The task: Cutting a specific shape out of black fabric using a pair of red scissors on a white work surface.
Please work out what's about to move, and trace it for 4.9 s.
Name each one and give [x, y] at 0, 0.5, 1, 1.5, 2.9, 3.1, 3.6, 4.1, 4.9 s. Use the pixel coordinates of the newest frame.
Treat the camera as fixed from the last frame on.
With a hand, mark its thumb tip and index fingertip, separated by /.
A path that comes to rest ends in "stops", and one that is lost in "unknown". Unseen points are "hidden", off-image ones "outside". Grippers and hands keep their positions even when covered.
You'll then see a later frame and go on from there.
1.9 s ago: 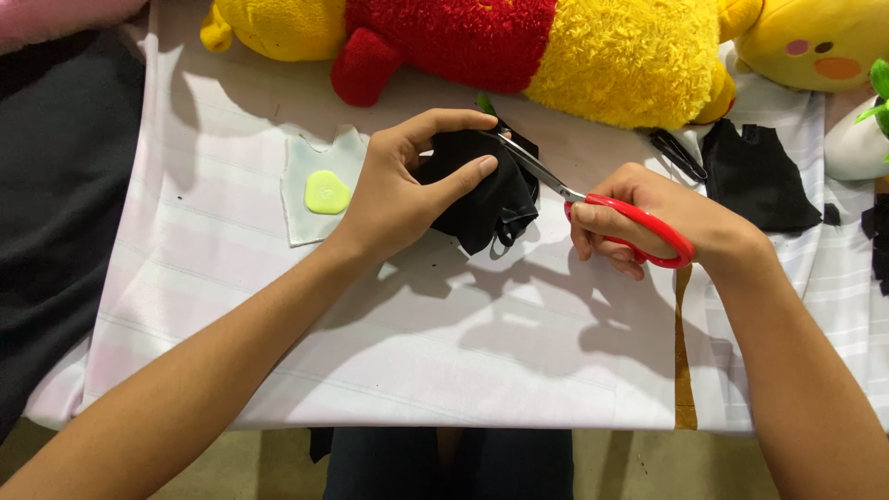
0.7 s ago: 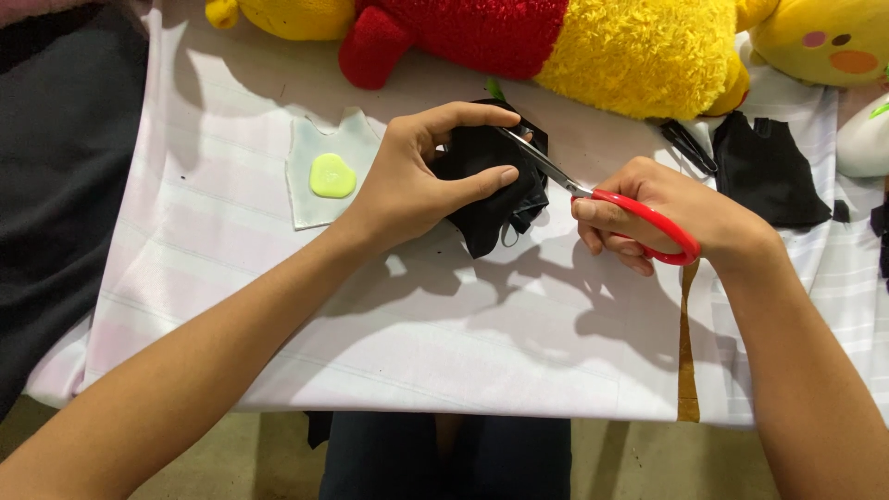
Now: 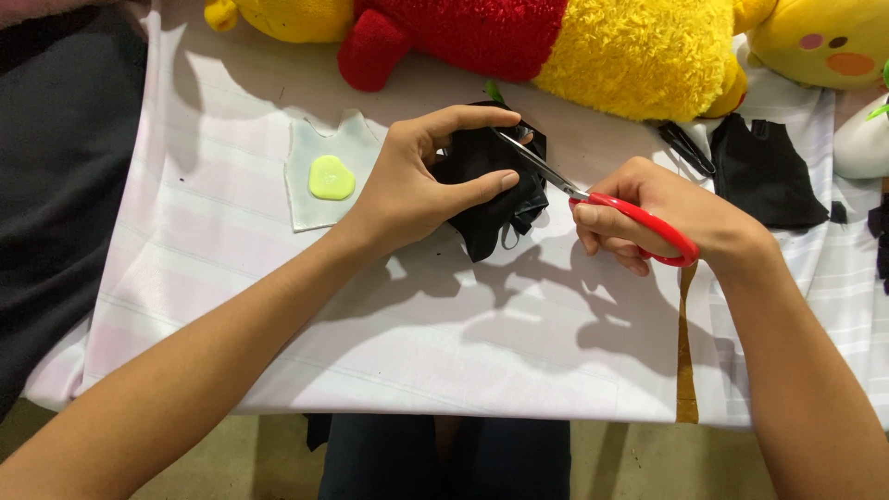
left hand: [515, 177]/[517, 122] [516, 177]/[520, 122] [517, 181]/[521, 120] [517, 178]/[518, 114] [521, 182]/[525, 109] [522, 183]/[525, 110] [524, 186]/[527, 112] stops

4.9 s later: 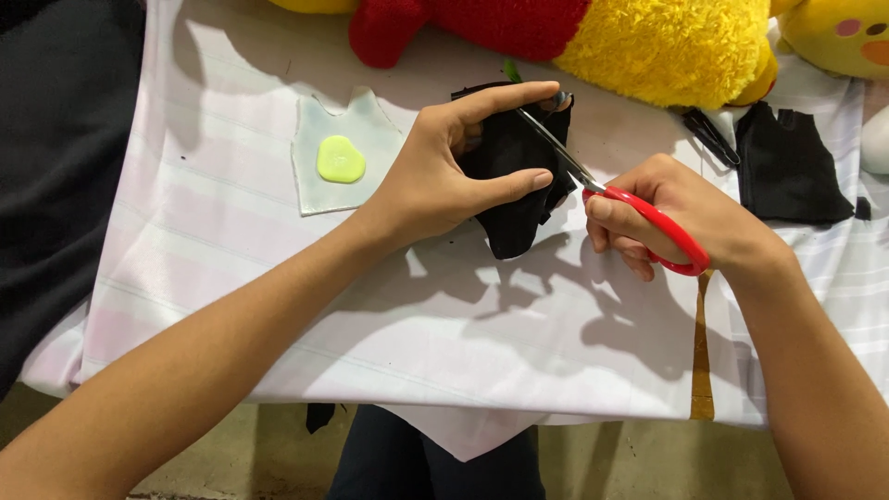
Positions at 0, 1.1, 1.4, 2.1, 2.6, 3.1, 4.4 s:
left hand: [548, 178]/[554, 88] [537, 156]/[551, 77] [539, 160]/[552, 76] [517, 132]/[541, 68] [512, 115]/[541, 73] [522, 121]/[536, 107] [529, 137]/[536, 126]

